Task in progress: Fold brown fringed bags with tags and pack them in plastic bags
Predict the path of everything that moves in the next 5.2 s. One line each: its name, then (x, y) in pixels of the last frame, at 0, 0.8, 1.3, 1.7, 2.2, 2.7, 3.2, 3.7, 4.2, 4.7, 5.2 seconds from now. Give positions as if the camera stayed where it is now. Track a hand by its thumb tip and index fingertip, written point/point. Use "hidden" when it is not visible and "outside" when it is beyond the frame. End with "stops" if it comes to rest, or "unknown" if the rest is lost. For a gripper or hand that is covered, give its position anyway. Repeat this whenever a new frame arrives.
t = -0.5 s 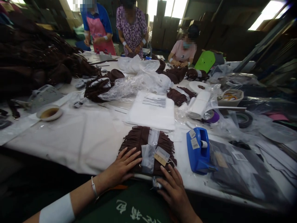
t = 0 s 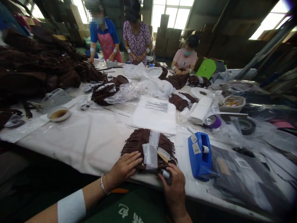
brown fringed bag with tags: (149, 151) (145, 147) (146, 146) (146, 148) (147, 149) (147, 152) (144, 150) (143, 154) (137, 153) (144, 147) (146, 140)
left hand: (134, 167)/(143, 161) (132, 169)/(139, 159) (130, 164)/(136, 155) (157, 164)/(160, 163) (155, 167)/(161, 166) (153, 171)/(159, 169) (124, 169)/(130, 155) (118, 164)/(123, 159) (124, 156)/(128, 146) (140, 148)/(144, 139) (150, 128)/(154, 122)
right hand: (162, 174)/(167, 167) (159, 165)/(163, 154) (158, 168)/(163, 159) (162, 172)/(169, 163) (170, 177)/(173, 165) (177, 155)/(179, 157) (161, 172)/(165, 154) (135, 168)/(130, 153) (161, 150)/(167, 137) (154, 145)/(158, 134) (147, 147)/(148, 136)

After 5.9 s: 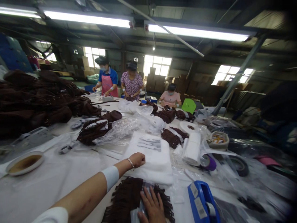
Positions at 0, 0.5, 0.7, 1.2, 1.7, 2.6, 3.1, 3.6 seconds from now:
brown fringed bag with tags: (140, 203) (138, 220) stops
clear plastic bag with barcode: (148, 155) (148, 156) (148, 154) (150, 152) (149, 147) (142, 154) (148, 159) (149, 162)
left hand: (144, 161)/(144, 162) (148, 174)/(148, 165) (146, 166)/(146, 168) (150, 164)/(145, 164) (134, 151)/(137, 153) (122, 154)/(127, 150) (117, 170)/(121, 167) (132, 170)/(132, 173)
right hand: (140, 213)/(141, 195) (154, 162)/(153, 166) (157, 162)/(156, 166) (158, 156)/(157, 163) (145, 153)/(148, 159) (142, 160)/(136, 156) (172, 179)/(176, 172) (162, 188)/(160, 186)

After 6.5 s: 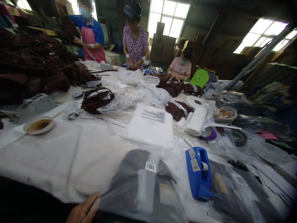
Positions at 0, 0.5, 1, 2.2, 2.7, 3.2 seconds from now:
brown fringed bag with tags: hidden (152, 144) (147, 165) (147, 166) (149, 153) (144, 159)
clear plastic bag with barcode: hidden (153, 140) (144, 177) (147, 168) (149, 164) (142, 175)

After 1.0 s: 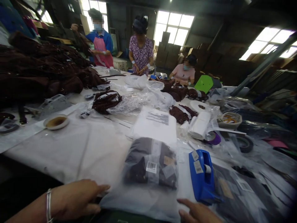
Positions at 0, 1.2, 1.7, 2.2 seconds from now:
brown fringed bag with tags: (151, 164) (151, 164) (154, 150) (149, 156)
clear plastic bag with barcode: (148, 173) (151, 166) (154, 159) (147, 171)
right hand: (180, 208)/(175, 202) (148, 187)/(150, 164) unknown

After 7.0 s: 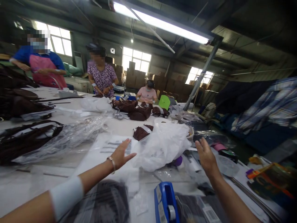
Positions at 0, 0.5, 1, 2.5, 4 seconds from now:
large white plastic sack: (162, 146) (176, 149) (173, 149) (144, 187) (172, 156)
left hand: (133, 156)/(130, 143) (158, 149)/(158, 150) (164, 168)/(168, 153) outside (88, 217)/(95, 213)

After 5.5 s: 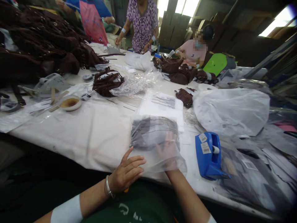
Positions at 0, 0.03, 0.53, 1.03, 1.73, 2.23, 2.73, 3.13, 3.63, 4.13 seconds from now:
brown fringed bag with tags: (154, 134) (154, 134) (155, 133) (155, 138) (155, 138) (152, 142) (150, 146) (155, 144) stops
clear plastic bag with barcode: (155, 145) (156, 145) (155, 144) (152, 147) (151, 145) (150, 144) (145, 147) (145, 145) (142, 143) (143, 144)
left hand: (140, 172)/(144, 173) (140, 174)/(144, 174) (124, 168)/(140, 161) (128, 170)/(133, 168) (119, 181)/(136, 162) (123, 149)/(125, 151) (130, 145)/(130, 137) (151, 149)/(146, 150) stops

